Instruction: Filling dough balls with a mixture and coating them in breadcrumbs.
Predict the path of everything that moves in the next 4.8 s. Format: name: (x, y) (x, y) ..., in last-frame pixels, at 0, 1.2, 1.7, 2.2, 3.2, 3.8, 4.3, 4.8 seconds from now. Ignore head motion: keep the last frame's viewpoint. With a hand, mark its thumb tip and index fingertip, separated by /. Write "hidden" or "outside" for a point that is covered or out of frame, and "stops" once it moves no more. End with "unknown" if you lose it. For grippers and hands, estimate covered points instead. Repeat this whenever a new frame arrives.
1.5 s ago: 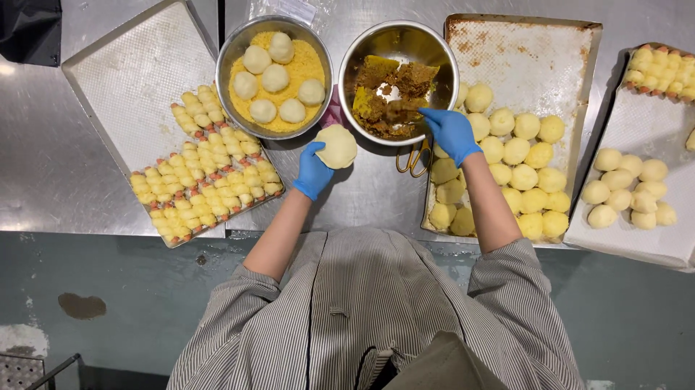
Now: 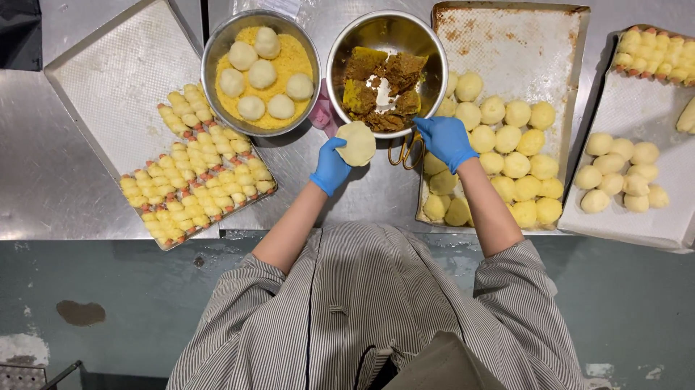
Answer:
flat dough round shaped into a filled ball: (356, 143) (376, 93) (369, 96) (322, 118) (312, 125) (298, 129) (300, 132) (321, 143)
metal spoon: (406, 117) (387, 92) (381, 100) (396, 123) (395, 114) (383, 112) (397, 95) (397, 99)
left hand: (343, 141)/(358, 126) (348, 81)/(368, 69) (341, 83)/(359, 71) (297, 112)/(314, 98) (300, 123)/(301, 96) (284, 131)/(284, 101) (285, 135)/(292, 108) (325, 154)/(313, 114)
right hand: (419, 129)/(414, 121) (413, 126)/(411, 108) (408, 137)/(400, 118) (406, 135)/(404, 130) (406, 129)/(404, 119) (392, 120)/(390, 114) (411, 109)/(403, 97) (353, 145)/(350, 142)

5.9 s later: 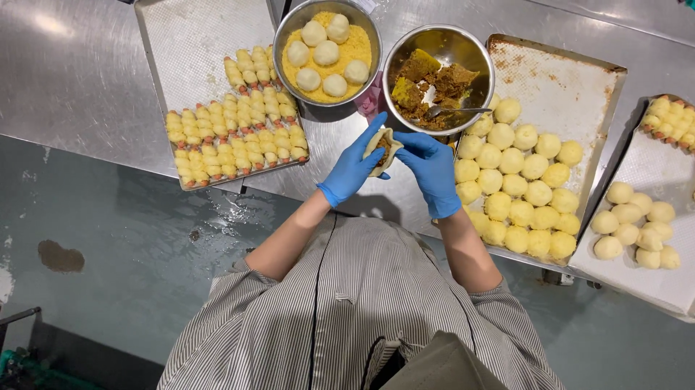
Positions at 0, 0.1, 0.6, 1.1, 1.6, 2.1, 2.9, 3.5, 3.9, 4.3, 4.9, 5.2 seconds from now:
flat dough round shaped into a filled ball: (381, 151) (380, 152) (376, 171) (387, 154) (387, 163) (391, 160) (398, 165) (390, 175) (385, 172) (388, 162) (383, 154) (382, 135)
left hand: (383, 151)/(381, 116) (383, 154)/(383, 116) (383, 154)/(387, 134) (370, 148)/(378, 138) (381, 163)/(387, 147) (384, 153)/(385, 145) (395, 165)/(400, 146) (393, 152)/(412, 149) (389, 136)/(411, 149) (381, 135)/(400, 142) (379, 135)/(393, 133) (366, 119)/(379, 110)
right hand: (398, 152)/(397, 134) (395, 156)/(392, 141) (389, 167)/(384, 153) (408, 155)/(407, 138) (391, 169)/(389, 159) (396, 166)/(397, 156) (403, 166)/(408, 164) (397, 171)/(399, 155) (393, 177)/(391, 159) (390, 167)/(389, 148) (392, 154)/(388, 135) (389, 163)/(419, 112)

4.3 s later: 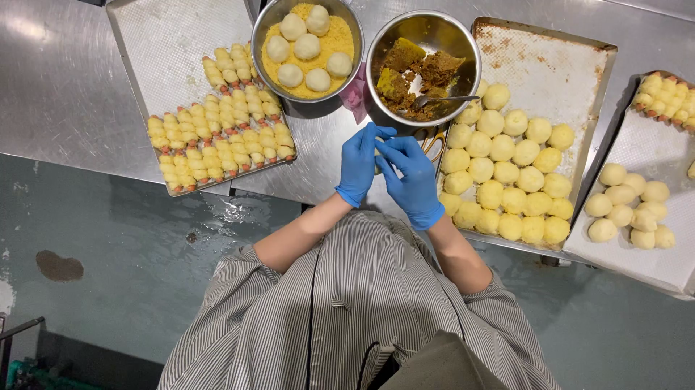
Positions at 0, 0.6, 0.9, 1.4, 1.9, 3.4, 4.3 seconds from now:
flat dough round shaped into a filled ball: (379, 154) (374, 146) (371, 127) (367, 113) (375, 139) (385, 143) (385, 143)
steel bowl of yellow breadcrumbs: (307, 48) (307, 48) (307, 48) (307, 48) (307, 48) (313, 59) (374, 173)
left hand: (371, 127)/(390, 133) (369, 127)/(383, 124) (354, 111)/(367, 101) (368, 105)/(365, 87) (371, 128)/(374, 110) (268, 75)/(269, 74) (326, 158)/(325, 154)
right hand: (381, 160)/(378, 140) (382, 146)/(377, 127) (378, 156)/(406, 102) (374, 178)/(368, 143) (385, 165)/(383, 147) (416, 124)/(399, 128) (399, 165)/(410, 150)

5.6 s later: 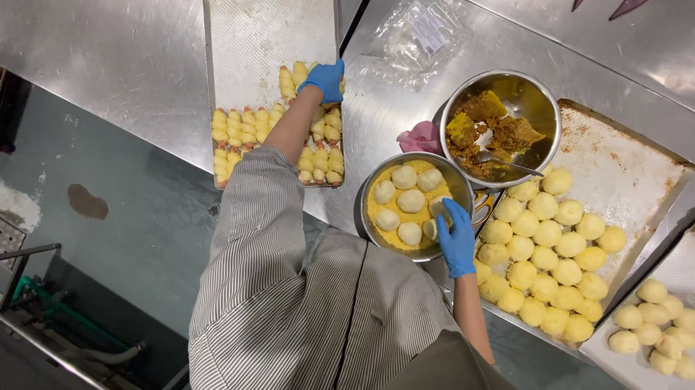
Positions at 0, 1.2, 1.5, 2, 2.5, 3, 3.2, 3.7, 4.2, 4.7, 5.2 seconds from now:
dough-wrapped sausage: (331, 82) (452, 226) (443, 204) (452, 219) (462, 228) (466, 231) (469, 229) (458, 226) (372, 148) (322, 81) (330, 97)
left hand: (339, 94)/(337, 74) (443, 229)/(459, 230) (441, 203)/(448, 203) (456, 236)/(462, 196) (464, 234)/(485, 205) (471, 236)/(473, 206) (468, 230)/(475, 207) (461, 231)/(463, 210) (372, 125)/(377, 135) (332, 82)/(313, 76) (392, 205)/(394, 194)
right hand: (438, 219)/(446, 202) (459, 221)/(470, 196) (473, 218)/(478, 203) (466, 225)/(477, 213) (469, 233)/(482, 229) (468, 248)/(479, 242) (460, 240)/(471, 234) (452, 232)/(465, 232) (489, 214)/(480, 187) (482, 231)/(483, 213) (419, 222)/(434, 200)

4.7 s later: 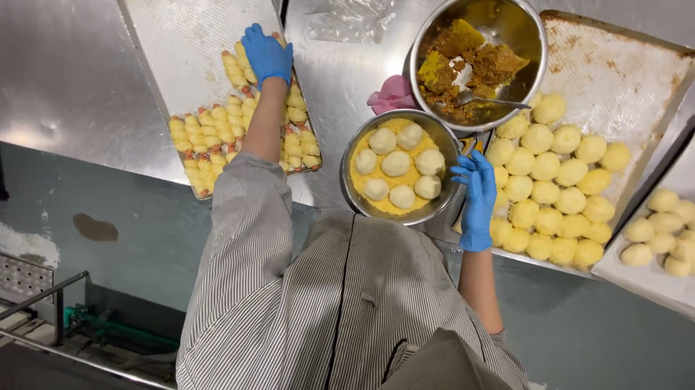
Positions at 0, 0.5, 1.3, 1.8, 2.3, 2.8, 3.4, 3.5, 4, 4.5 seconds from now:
dough-wrapped sausage: (279, 46) (289, 59) stops
dough-wrapped sausage: (309, 149) (309, 149) (309, 149) (309, 149) (309, 149) (309, 149) (309, 149) (309, 149) (310, 149) (309, 135)
round dough ball: (395, 164) (395, 164) (395, 164) (386, 164) (388, 169) (397, 167) (434, 161) (507, 141) (612, 176) (610, 156)
left hand: (290, 44)/(268, 42) (378, 165)/(378, 153) (372, 166)/(375, 152) (368, 166)/(375, 149) (365, 166)/(373, 150) (366, 166)/(373, 149) (365, 171)/(370, 157) (365, 170)/(371, 157) (308, 146)/(303, 135) (322, 141)/(309, 129)
right hand: (474, 173)/(473, 154) (412, 175)/(424, 149) (395, 176)/(410, 163) (386, 182)/(388, 158) (390, 177)/(389, 153) (394, 160)/(395, 157) (421, 170)/(433, 146) (489, 147)/(512, 128) (595, 148)/(618, 135) (457, 163)/(470, 146)

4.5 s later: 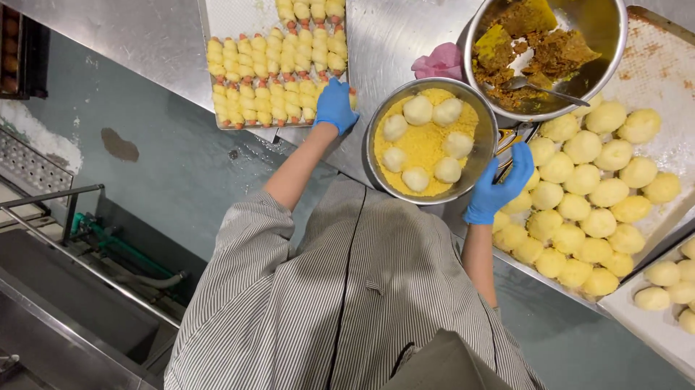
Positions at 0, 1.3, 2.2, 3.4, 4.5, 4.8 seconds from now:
steel bowl of yellow breadcrumbs: (430, 141) (430, 141) (430, 141) (430, 141) (430, 141) (447, 143)
dough-wrapped sausage: (347, 100) (473, 157) (489, 184) hidden (353, 86) (355, 102)
left hand: (358, 110)/(348, 94) (448, 164)/(462, 138) (460, 209)/(465, 195) (464, 149)/(461, 146) (354, 93)/(346, 88) (402, 109)/(404, 96)
right hand: (498, 161)/(519, 146) (483, 171)/(500, 139) (474, 160)/(480, 191) (455, 163)/(463, 160) (475, 152)/(494, 120) (464, 140)/(486, 122)

